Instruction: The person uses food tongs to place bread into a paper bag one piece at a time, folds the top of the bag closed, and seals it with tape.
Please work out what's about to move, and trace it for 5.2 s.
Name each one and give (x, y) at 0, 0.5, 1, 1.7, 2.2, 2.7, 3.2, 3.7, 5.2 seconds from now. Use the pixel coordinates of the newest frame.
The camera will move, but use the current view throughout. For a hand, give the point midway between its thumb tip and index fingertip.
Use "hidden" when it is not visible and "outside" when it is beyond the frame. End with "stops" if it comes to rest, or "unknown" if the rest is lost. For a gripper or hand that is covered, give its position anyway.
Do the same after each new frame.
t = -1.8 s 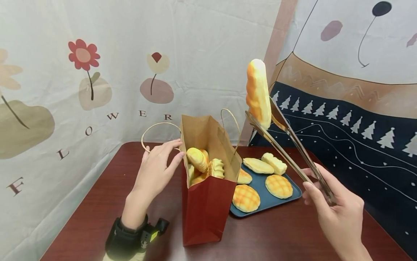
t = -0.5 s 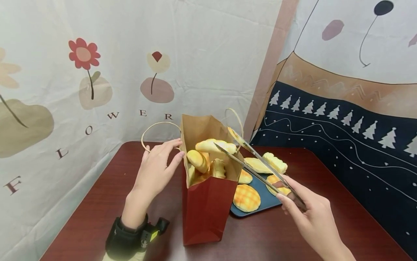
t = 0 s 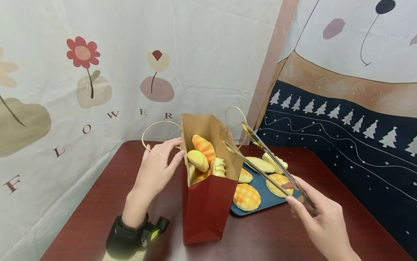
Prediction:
metal food tongs: (270, 170) (288, 179) (290, 192) (278, 186) (273, 181) (269, 176) (267, 169) (266, 168) (275, 171)
pale striped oblong bread: (259, 165) (259, 165) (259, 165) (259, 165) (259, 165) (259, 165) (259, 165) (257, 164) (259, 156)
right hand: (292, 190) (308, 199) (304, 205) (288, 196) (283, 191) (278, 185) (277, 176) (276, 179) (291, 182)

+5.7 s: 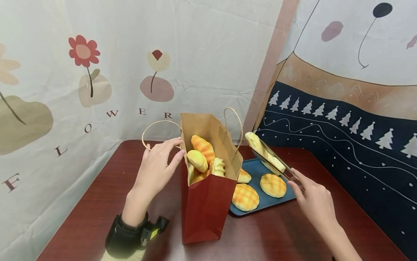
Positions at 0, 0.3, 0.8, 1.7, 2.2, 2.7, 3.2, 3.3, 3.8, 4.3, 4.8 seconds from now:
metal food tongs: (277, 166) (282, 158) (290, 144) (276, 150) (252, 165) (252, 165) (252, 165) (253, 166) (287, 165) (302, 187) (307, 201)
pale striped oblong bread: (257, 146) (258, 133) (262, 107) (238, 101) (212, 127) (215, 133) (205, 143) stops
right hand: (293, 177) (298, 170) (307, 159) (300, 170) (273, 182) (271, 182) (271, 182) (273, 182) (304, 185) (317, 200) (321, 212)

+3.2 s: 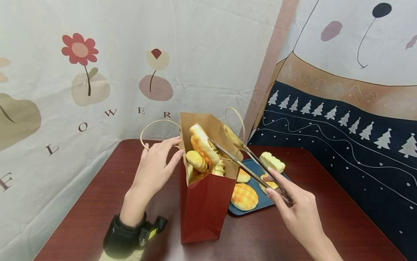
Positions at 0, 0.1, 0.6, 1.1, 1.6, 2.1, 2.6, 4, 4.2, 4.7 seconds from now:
metal food tongs: (251, 165) (252, 166) (286, 165) (301, 187) (306, 201) (302, 208) (292, 204) (293, 195) (293, 192) (293, 181)
round checkered bun: (268, 184) (268, 184) (268, 184) (268, 184) (268, 184) (268, 184) (271, 180) (270, 165) (269, 163) (267, 147)
right hand: (270, 182) (272, 183) (303, 186) (316, 200) (319, 211) (312, 215) (304, 217) (304, 212) (304, 209) (305, 201)

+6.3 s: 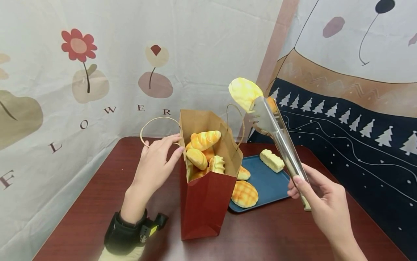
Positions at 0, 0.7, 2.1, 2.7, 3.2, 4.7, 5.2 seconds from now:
metal food tongs: (281, 145) (255, 156) (256, 161) (295, 164) (297, 173) (285, 175) (284, 175)
round checkered bun: (246, 95) (210, 110) (213, 160) hidden hidden hidden hidden
right hand: (297, 172) (274, 185) (272, 186) (309, 182) (311, 187) (298, 185) (298, 188)

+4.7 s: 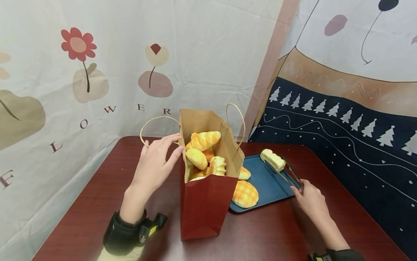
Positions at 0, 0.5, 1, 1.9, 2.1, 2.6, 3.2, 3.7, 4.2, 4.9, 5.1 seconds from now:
metal food tongs: (285, 175) (284, 175) (285, 174) (290, 161) (290, 156) (290, 145) (297, 138) (270, 150) (251, 166) (273, 158) (281, 157)
pale ridged bread block: (273, 160) (273, 159) (272, 161) (273, 140) (272, 134) (269, 117) (270, 98) (234, 110) (217, 134) (212, 164) (212, 164)
right hand: (299, 185) (299, 188) (299, 188) (303, 175) (303, 171) (304, 162) (312, 158) (287, 173) (266, 183) (285, 180) (294, 180)

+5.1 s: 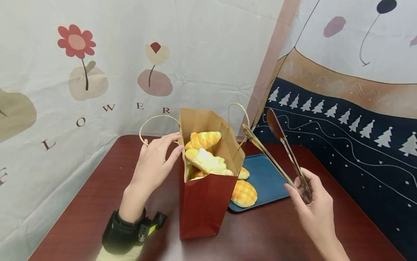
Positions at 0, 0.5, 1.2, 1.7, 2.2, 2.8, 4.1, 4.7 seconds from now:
metal food tongs: (280, 157) (287, 161) (270, 202) (266, 211) (265, 206) (263, 204) (271, 199) (284, 182)
round checkered bun: (244, 194) (244, 194) (244, 194) (244, 194) (244, 194) (244, 192) (247, 181) (257, 158)
right hand: (293, 180) (299, 187) (287, 220) (282, 225) (281, 220) (281, 220) (289, 217) (301, 201)

